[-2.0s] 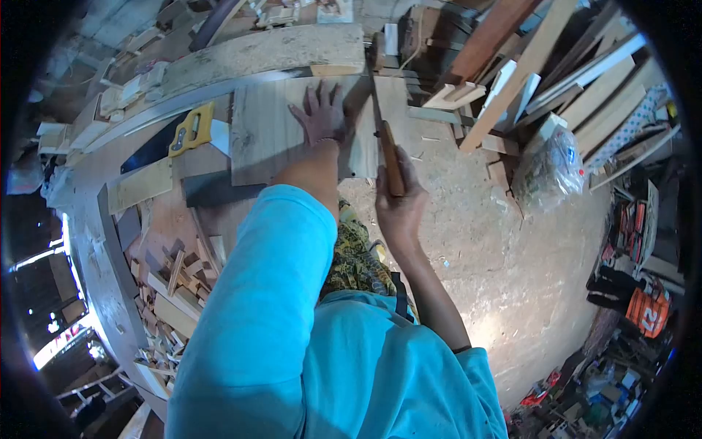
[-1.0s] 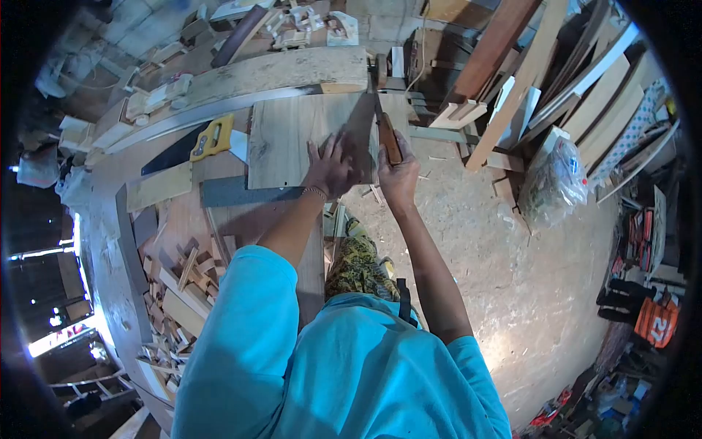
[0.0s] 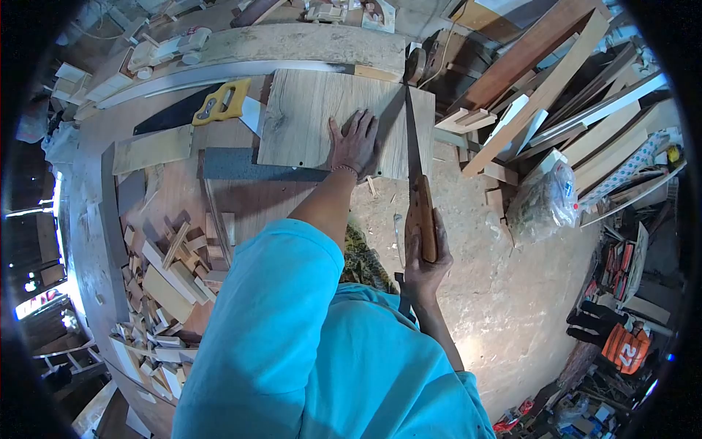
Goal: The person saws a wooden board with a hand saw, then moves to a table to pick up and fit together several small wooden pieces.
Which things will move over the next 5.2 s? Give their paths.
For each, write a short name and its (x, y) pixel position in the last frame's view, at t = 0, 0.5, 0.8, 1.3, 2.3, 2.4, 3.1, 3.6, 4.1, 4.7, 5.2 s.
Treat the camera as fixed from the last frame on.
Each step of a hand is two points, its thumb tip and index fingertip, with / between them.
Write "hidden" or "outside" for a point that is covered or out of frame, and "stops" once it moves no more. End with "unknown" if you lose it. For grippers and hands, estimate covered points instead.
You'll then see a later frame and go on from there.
hand saw with brown wooden handle: (419, 181) (428, 174) (427, 152) (435, 178) (430, 143) (429, 159) (433, 181) (424, 135) (426, 130) (433, 132) (441, 115)
left hand: (373, 141)/(373, 119) (374, 135)/(375, 116) (373, 128)/(374, 107) stops
right hand: (416, 233)/(438, 209) (431, 222)/(448, 204) (430, 192)/(443, 175) (435, 221)/(450, 202) (429, 185)/(445, 168) (429, 205)/(445, 186) (431, 235)/(450, 212) (425, 172)/(436, 159) (427, 168)/(439, 152) (435, 173)/(449, 153) (446, 156)/(457, 139)

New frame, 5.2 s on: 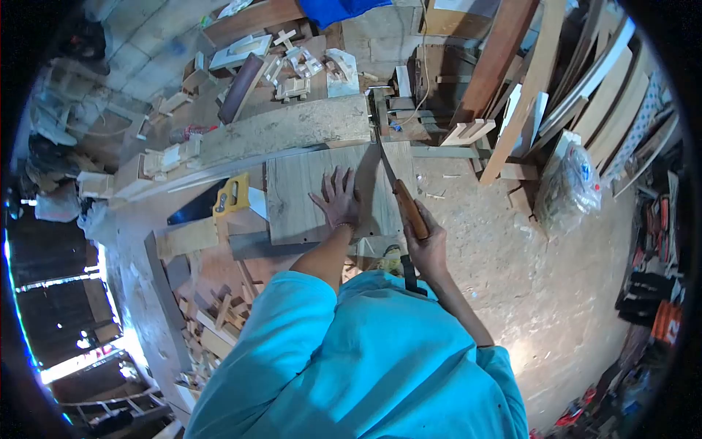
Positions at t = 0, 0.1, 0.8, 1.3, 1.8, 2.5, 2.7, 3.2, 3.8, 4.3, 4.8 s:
hand saw with brown wooden handle: (396, 184) (397, 184) (394, 185) (395, 184) (389, 189) (393, 191) (393, 189) (393, 188) (400, 187) (400, 198) (399, 200)

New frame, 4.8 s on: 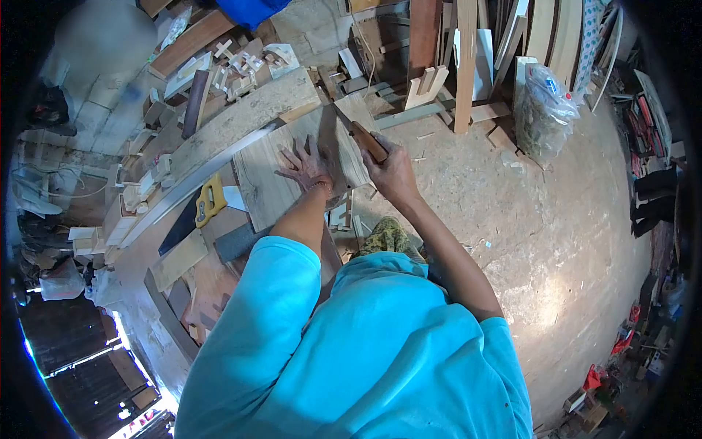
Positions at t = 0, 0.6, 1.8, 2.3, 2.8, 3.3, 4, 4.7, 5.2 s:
hand saw with brown wooden handle: (353, 126) (344, 124) (345, 132) (343, 132) (332, 127) (339, 126) (345, 136) (372, 164) (369, 164)
left hand: (323, 158)/(310, 136) (326, 151)/(307, 134) (320, 137)/(321, 123) (318, 131)/(321, 118) (310, 123)/(312, 108) (320, 132)/(319, 117) stops
right hand: (365, 153)/(372, 134) (349, 156)/(355, 137) (358, 159)/(364, 141) (359, 169)/(367, 145) (344, 151)/(352, 126) (353, 152)/(359, 128) (360, 166)/(368, 142) (385, 214)/(396, 183) (381, 207)/(392, 178)

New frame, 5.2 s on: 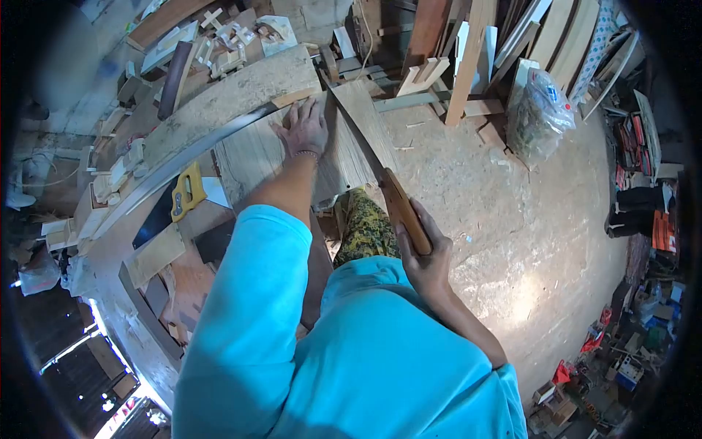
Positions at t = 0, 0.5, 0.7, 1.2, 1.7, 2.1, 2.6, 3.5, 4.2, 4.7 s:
hand saw with brown wooden handle: (385, 177) (385, 173) (368, 135) (368, 146) (366, 154) (375, 156) (380, 163) (356, 122) (383, 165) (383, 171)
right hand: (395, 227)/(410, 196) (401, 221)/(414, 192) (381, 180)/(391, 154) (379, 199)/(393, 164) (381, 200)/(393, 170) (393, 205)/(403, 176) (394, 208)/(405, 179) (367, 169)/(379, 138) (396, 212)/(409, 180) (399, 225)/(409, 196)

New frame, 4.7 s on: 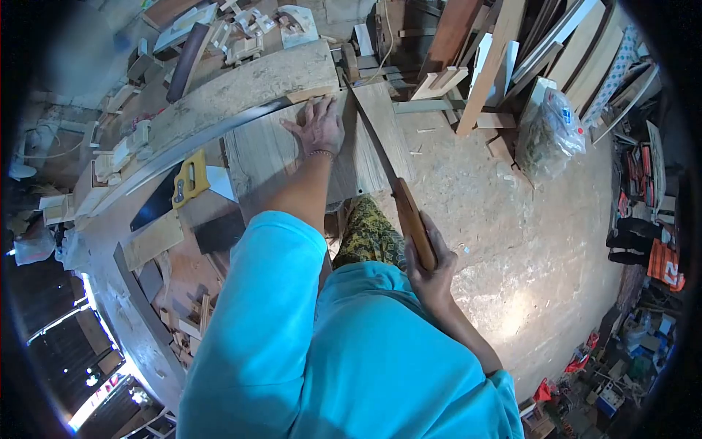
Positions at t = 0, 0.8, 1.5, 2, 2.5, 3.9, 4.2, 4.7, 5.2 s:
hand saw with brown wooden handle: (397, 184) (361, 110) (348, 124) (356, 118) (372, 129) (374, 117) (382, 127) (368, 134) (402, 179)
left hand: (334, 119)/(334, 102) (311, 123)/(316, 106) (338, 117)/(329, 99) (335, 134)/(329, 114) (346, 170)/(346, 147) (326, 113)/(329, 96) (330, 114)/(332, 95) stops
right hand: (407, 242)/(421, 213) (371, 141)/(377, 122) (365, 155)/(372, 137) (352, 151)/(363, 135) (362, 173)/(386, 137) (371, 153)/(384, 131) (385, 174)/(398, 149) (387, 165)/(396, 146) (420, 228)/(433, 204)

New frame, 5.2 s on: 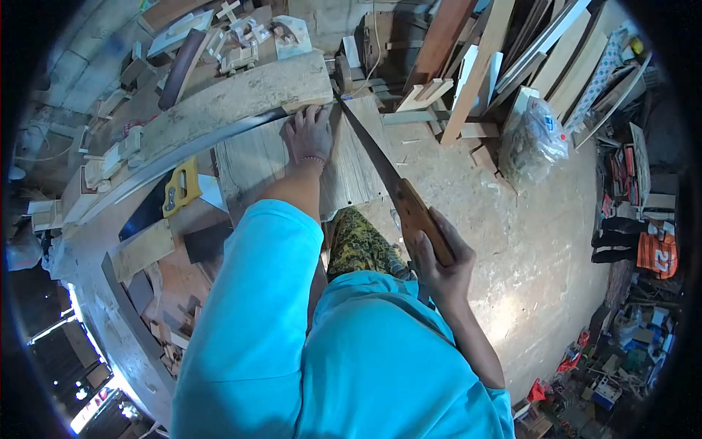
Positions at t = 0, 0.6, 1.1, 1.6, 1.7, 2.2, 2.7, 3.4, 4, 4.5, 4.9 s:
hand saw with brown wooden handle: (399, 188) (364, 128) (361, 135) (361, 132) (366, 130) (365, 131) (368, 162) (385, 167) (397, 169) (389, 94) (358, 27)
right hand: (418, 233)/(428, 211) (370, 156)/(379, 139) (359, 166)/(370, 144) (357, 167)/(368, 142) (361, 166)/(372, 139) (367, 170)/(377, 145) (387, 208)/(401, 170) (402, 204)/(414, 184) (424, 186)/(425, 177) (381, 63)/(387, 74) outside

